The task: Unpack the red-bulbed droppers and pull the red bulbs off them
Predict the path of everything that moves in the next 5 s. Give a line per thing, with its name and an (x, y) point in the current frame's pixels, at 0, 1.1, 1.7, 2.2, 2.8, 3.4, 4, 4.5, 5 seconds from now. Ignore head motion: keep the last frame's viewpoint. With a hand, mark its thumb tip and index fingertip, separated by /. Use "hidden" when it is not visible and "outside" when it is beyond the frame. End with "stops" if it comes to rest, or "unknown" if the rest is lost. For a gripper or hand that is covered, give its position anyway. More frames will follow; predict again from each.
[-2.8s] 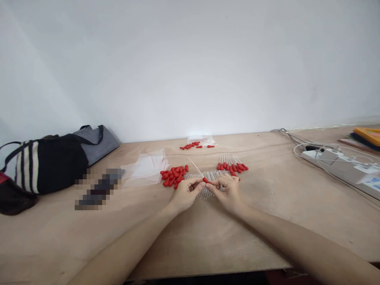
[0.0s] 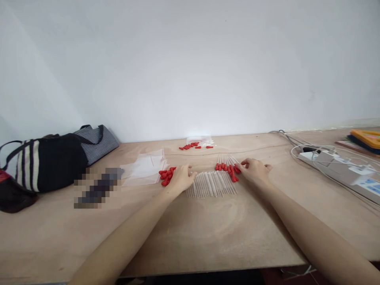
red dropper bulb: hidden (210, 185) (208, 190) (229, 171) (236, 173) hidden hidden hidden hidden
clear dropper tube: hidden (200, 186) (201, 189) (187, 173) (200, 170) hidden hidden hidden hidden
red dropper bulb: hidden (243, 169) (243, 169) hidden hidden (244, 167) (212, 177) (208, 188) (210, 190)
clear dropper tube: hidden (237, 161) (237, 161) hidden hidden (238, 161) (202, 176) (201, 187) (202, 190)
left hand: (196, 174)/(195, 171) (201, 184)/(202, 184) (200, 187)/(200, 191) (184, 173)/(186, 176) (200, 174)/(200, 177) (200, 173)/(197, 174) (197, 181)/(199, 172) (200, 186)/(200, 189) (196, 185)/(195, 190)
right hand: (238, 164)/(241, 168) (208, 187)/(206, 182) (211, 188)/(208, 189) (231, 170)/(230, 171) (237, 170)/(238, 174) (242, 166)/(243, 170) (217, 178)/(217, 179) (208, 188)/(207, 188) (214, 188)/(214, 191)

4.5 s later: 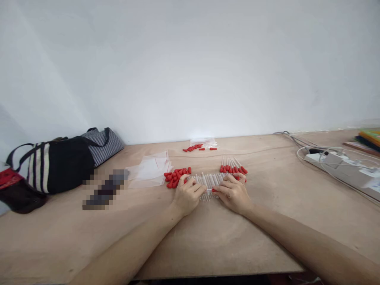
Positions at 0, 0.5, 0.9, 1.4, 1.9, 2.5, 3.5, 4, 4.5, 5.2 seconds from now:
red dropper bulb: (214, 190) (215, 191) (235, 172) (243, 175) hidden hidden hidden hidden hidden hidden
clear dropper tube: (207, 189) (208, 192) (190, 174) (193, 180) (198, 183) hidden hidden hidden hidden hidden
red dropper bulb: (245, 170) (245, 170) hidden hidden hidden (245, 169) (215, 191) (217, 190) (249, 165) (246, 169)
clear dropper tube: (239, 162) (239, 162) hidden hidden hidden (239, 162) (208, 190) (209, 190) (197, 170) (211, 177)
left hand: (205, 188)/(205, 191) (201, 187)/(200, 192) (187, 178)/(190, 180) (192, 180)/(192, 177) (196, 180)/(195, 177) (197, 178)/(194, 176) (208, 189)/(206, 191) (206, 188)/(206, 191) (195, 169)/(198, 169) (208, 180)/(210, 176)
right hand: (213, 190)/(212, 190) (219, 190)/(219, 193) (236, 170)/(236, 172) (243, 174)/(245, 177) (247, 167)/(250, 173) (241, 164)/(245, 173) (215, 191)/(215, 191) (222, 189)/(218, 193) (247, 166)/(245, 168) (242, 168)/(244, 173)

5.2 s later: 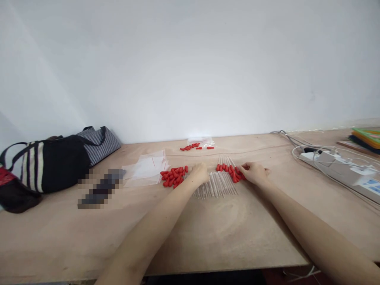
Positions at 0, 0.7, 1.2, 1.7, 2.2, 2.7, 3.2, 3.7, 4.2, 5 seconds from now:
red dropper bulb: hidden (238, 168) (210, 188) (209, 189) (211, 189) (249, 161) (243, 169) hidden hidden hidden
clear dropper tube: hidden (233, 162) (202, 189) (203, 189) (204, 189) (200, 172) (214, 175) hidden hidden hidden
red dropper bulb: hidden hidden hidden hidden hidden hidden hidden hidden (234, 167) (209, 189)
clear dropper tube: hidden hidden hidden hidden hidden hidden hidden hidden (230, 161) (201, 190)
left hand: (204, 179)/(206, 175) (186, 180)/(189, 180) (201, 188)/(203, 181) (202, 188)/(202, 192) (198, 186)/(199, 190) (196, 173)/(200, 175) (211, 178)/(212, 177) (208, 174)/(206, 169) (186, 179)/(187, 180) (203, 188)/(204, 191)
right hand: (238, 167)/(240, 171) (235, 165)/(240, 171) (213, 186)/(215, 188) (212, 188)/(209, 190) (216, 187)/(213, 190) (249, 162)/(248, 165) (243, 167)/(243, 170) (234, 164)/(238, 169) (230, 164)/(236, 166) (210, 190)/(211, 192)

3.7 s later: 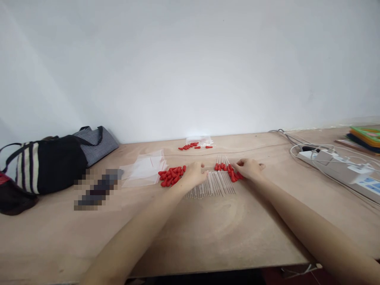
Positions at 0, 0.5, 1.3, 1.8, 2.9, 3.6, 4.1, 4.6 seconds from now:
red dropper bulb: hidden (232, 167) (207, 189) (215, 185) (231, 167) hidden hidden hidden
clear dropper tube: hidden (228, 161) (199, 191) (196, 187) (205, 173) hidden hidden hidden
red dropper bulb: hidden hidden hidden hidden hidden hidden (227, 165) (219, 169)
left hand: (206, 173)/(204, 169) (184, 179)/(185, 180) (201, 188)/(202, 191) (193, 186)/(195, 191) (205, 175)/(205, 172) (186, 184)/(187, 186) stops
right hand: (233, 164)/(236, 168) (228, 164)/(234, 166) (208, 190)/(209, 192) (217, 187)/(217, 190) (231, 166)/(233, 170) (233, 161)/(234, 165) (224, 164)/(228, 166) unknown

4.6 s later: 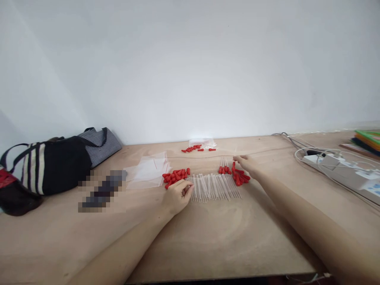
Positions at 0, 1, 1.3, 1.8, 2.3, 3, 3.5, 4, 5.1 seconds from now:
red dropper bulb: (224, 172) (203, 185) (203, 193) (189, 186) (168, 169) hidden hidden hidden hidden
clear dropper tube: (225, 168) (212, 185) (211, 193) (224, 183) (230, 181) (228, 184) hidden hidden hidden
red dropper bulb: hidden hidden hidden hidden (228, 170) (228, 170) (227, 170) (229, 164) (237, 179)
clear dropper tube: hidden hidden hidden hidden (226, 162) (226, 162) (226, 162) (229, 157) (188, 179)
left hand: (192, 186)/(193, 189) (203, 185)/(202, 187) (201, 192)/(201, 196) (187, 187)/(190, 188) (166, 170)/(168, 166) (185, 187)/(186, 189) (185, 185)/(185, 188) (185, 187)/(186, 189) (188, 180)/(189, 185)

